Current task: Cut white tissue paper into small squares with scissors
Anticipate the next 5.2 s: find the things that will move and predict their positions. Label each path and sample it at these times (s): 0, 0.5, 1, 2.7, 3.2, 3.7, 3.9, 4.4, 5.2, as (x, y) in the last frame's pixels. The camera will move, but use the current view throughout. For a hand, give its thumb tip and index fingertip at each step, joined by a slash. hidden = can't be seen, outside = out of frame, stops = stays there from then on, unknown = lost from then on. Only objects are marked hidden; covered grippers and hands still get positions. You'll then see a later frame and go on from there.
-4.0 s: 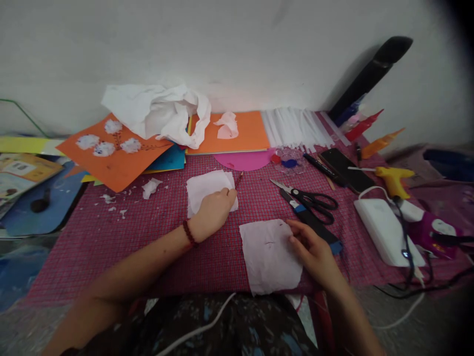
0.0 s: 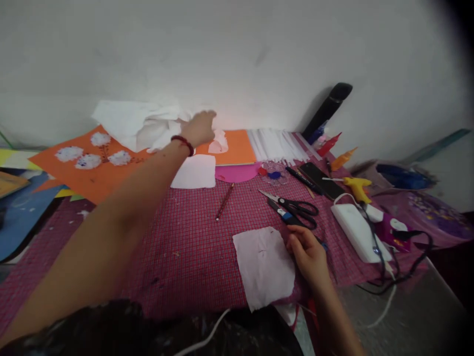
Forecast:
stack of white tissue squares: (194, 172) (194, 172) (194, 172) (196, 173) (189, 178) (147, 273) (148, 275) (150, 276) (145, 294)
wrinkled white tissue sheet: (218, 142) (230, 127) (207, 198) (201, 229) (201, 229) (201, 229) (205, 224) (203, 216) (143, 275)
left hand: (209, 130)/(213, 114) (226, 125)/(224, 131) (203, 196)/(205, 193) (181, 173)/(178, 165) (167, 174)/(169, 169) (133, 264)/(134, 253) (131, 263)/(131, 256) (128, 241)/(142, 252) (121, 235)/(140, 243)
right hand: (290, 235)/(287, 229) (300, 228)/(294, 221) (204, 177)/(206, 177) (214, 167)/(213, 166) (200, 175)/(205, 150) (204, 209)/(201, 208) (209, 208)/(208, 198) (206, 205)/(210, 207) (146, 262)/(147, 248)

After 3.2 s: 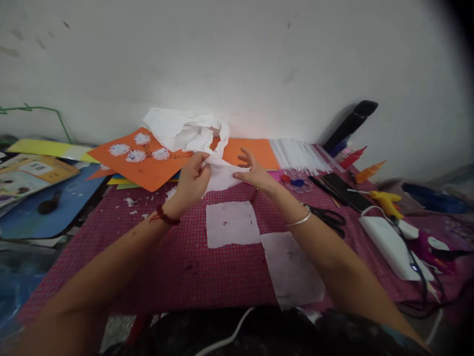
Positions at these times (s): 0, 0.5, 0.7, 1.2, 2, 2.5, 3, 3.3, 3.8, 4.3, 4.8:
stack of white tissue squares: (223, 175) (182, 258) (182, 260) (188, 259) (191, 272) (189, 263) (193, 278) (192, 269) (192, 254) (190, 254) (213, 211)
wrinkled white tissue sheet: (232, 223) (232, 223) (231, 221) (236, 210) (188, 254) (202, 243) (185, 248) (190, 255) (191, 253) (190, 252) (213, 210)
left hand: (209, 168)/(213, 163) (172, 248)/(172, 239) (169, 247)/(169, 241) (167, 227)/(179, 238) (161, 221)/(178, 229) (158, 220)/(182, 230) (157, 218)/(179, 224) (161, 219)/(187, 232) (174, 261)/(185, 244) (175, 261)/(184, 246) (206, 204)/(206, 204)
right hand: (233, 174)/(236, 152) (234, 205)/(231, 204) (236, 206)/(235, 197) (238, 201)/(241, 203) (185, 246)/(184, 235) (183, 238)/(184, 223) (184, 248)/(184, 234) (190, 250)/(192, 237) (212, 234)/(206, 222) (195, 325)/(181, 285) (248, 269)/(238, 240)

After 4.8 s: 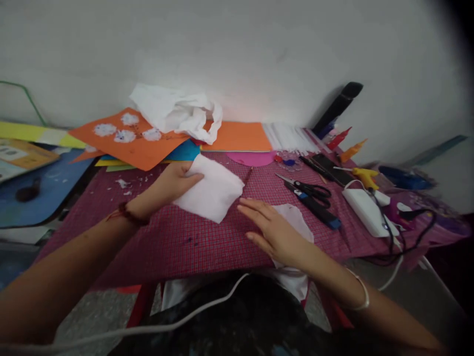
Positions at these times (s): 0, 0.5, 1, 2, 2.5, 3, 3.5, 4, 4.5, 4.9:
stack of white tissue squares: (210, 188) (235, 143) stops
wrinkled white tissue sheet: (210, 187) (235, 143) stops
white tissue sheet with ink marks: (295, 225) (295, 225) (287, 231) (242, 218) (221, 214) (219, 207) stops
left hand: (204, 177)/(203, 179) (236, 134)/(233, 126) (269, 211)/(258, 208) (237, 189)/(234, 178) (217, 202)/(218, 200) (210, 194)/(213, 191) (208, 195)/(209, 193) (201, 198)/(203, 198) (207, 194)/(206, 184) (198, 183)/(203, 184)
right hand: (246, 233)/(236, 210) (297, 216)/(291, 198) (317, 214)/(313, 206) (250, 198)/(241, 192) (235, 201)/(235, 200) (232, 192)/(237, 194) (238, 193)/(238, 193) (240, 194)/(239, 198) (239, 196)/(241, 199) (235, 196)/(237, 192)

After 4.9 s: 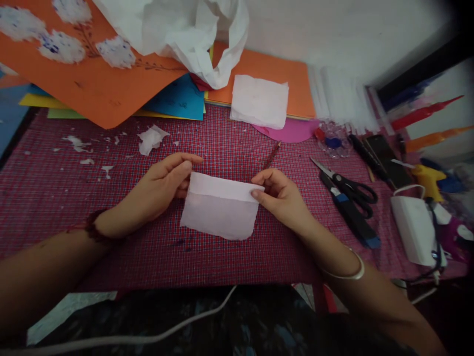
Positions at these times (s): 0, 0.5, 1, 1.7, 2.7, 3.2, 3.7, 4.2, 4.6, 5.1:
white tissue sheet with ink marks: (221, 206) (220, 207) (215, 209) (233, 199) (251, 249) (244, 244) (246, 245) (241, 231) (237, 228) (237, 226)
left hand: (196, 165)/(202, 165) (205, 201)/(219, 177) (209, 186)/(209, 193) (205, 209)/(206, 204) (222, 248)/(225, 222) (205, 222)/(209, 194) (216, 268)/(226, 257) (214, 248)/(213, 249) (208, 236)/(198, 246) (208, 231)/(198, 240)
right hand: (250, 192)/(254, 185) (255, 185)/(250, 184) (237, 206)/(233, 185) (256, 171)/(265, 170) (277, 226)/(268, 207) (281, 244)/(266, 227) (285, 260)/(274, 251) (277, 227)/(278, 235) (266, 215)/(273, 225) (268, 211)/(273, 220)

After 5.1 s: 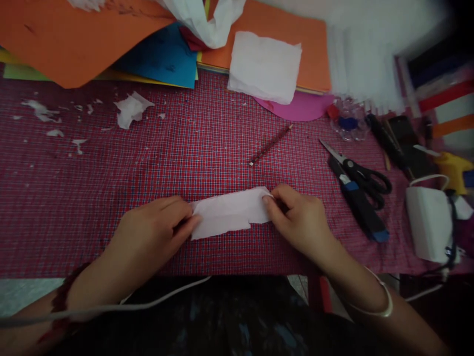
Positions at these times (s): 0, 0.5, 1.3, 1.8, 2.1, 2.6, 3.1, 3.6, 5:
white tissue sheet with ink marks: (230, 213) (230, 213) (229, 211) (228, 212) (229, 210) (261, 220) (271, 184) (261, 187) (207, 157)
left hand: (197, 218)/(186, 227) (197, 219)/(180, 232) (200, 221)/(231, 215) (213, 204)/(213, 192) (212, 213)/(209, 203) (251, 215)/(252, 217) (197, 218)/(191, 225) (135, 177)/(133, 187) (214, 150)/(215, 144)
right hand: (266, 198)/(271, 208) (264, 197)/(268, 195) (249, 227)/(236, 213) (258, 220)/(249, 203) (256, 222)/(248, 201) (267, 221)/(259, 193) (268, 181)/(259, 171) (258, 180)/(252, 171) (372, 195)/(368, 177)

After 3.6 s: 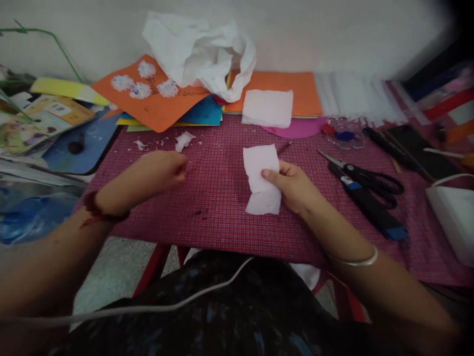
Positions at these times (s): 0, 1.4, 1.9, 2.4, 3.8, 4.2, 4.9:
white tissue sheet with ink marks: (262, 179) (226, 162) (224, 163) (193, 133) (190, 140) (188, 140) (203, 150)
black-handled scissors: (361, 177) (359, 176) (378, 173) (321, 173) (246, 179) (250, 179) (245, 179)
left hand: (185, 175)/(183, 181) (231, 158)/(232, 155) (232, 171)/(233, 157) (201, 138)/(192, 117) (204, 142)/(198, 140) (203, 141)/(197, 136) (209, 152)/(205, 139)
right hand: (258, 171)/(256, 170) (379, 195)/(373, 179) (390, 187)/(389, 171) (322, 199)/(308, 157) (247, 198)/(238, 177) (260, 195)/(244, 181) (248, 192)/(236, 179)

